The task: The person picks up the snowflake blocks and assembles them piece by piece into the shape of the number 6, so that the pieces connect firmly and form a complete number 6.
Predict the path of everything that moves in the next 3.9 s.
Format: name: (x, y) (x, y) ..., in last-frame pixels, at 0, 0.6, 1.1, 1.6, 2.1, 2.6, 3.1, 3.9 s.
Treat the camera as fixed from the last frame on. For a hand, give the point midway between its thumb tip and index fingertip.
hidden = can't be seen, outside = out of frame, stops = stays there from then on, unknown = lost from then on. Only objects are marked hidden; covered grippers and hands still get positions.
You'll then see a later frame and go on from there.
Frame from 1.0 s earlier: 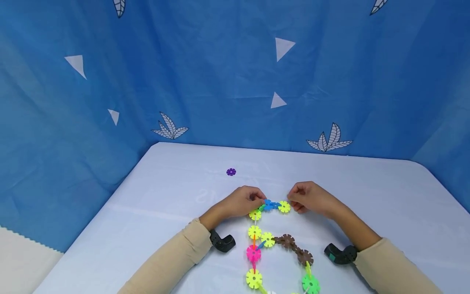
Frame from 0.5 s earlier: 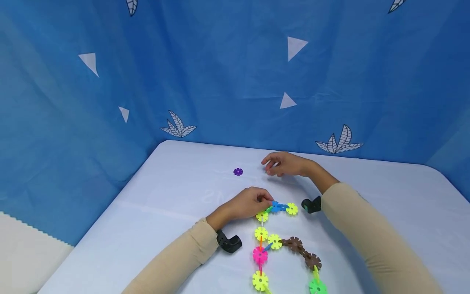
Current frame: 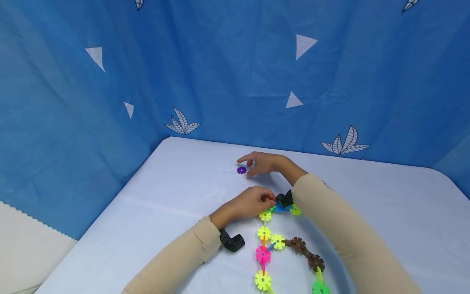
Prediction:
purple snowflake block: (242, 170) (247, 174) (256, 176) (295, 187) (308, 213) (308, 215) (306, 211) (305, 212)
right hand: (242, 170) (247, 177) (257, 177) (300, 189) (314, 218) (315, 220) (312, 218) (311, 219)

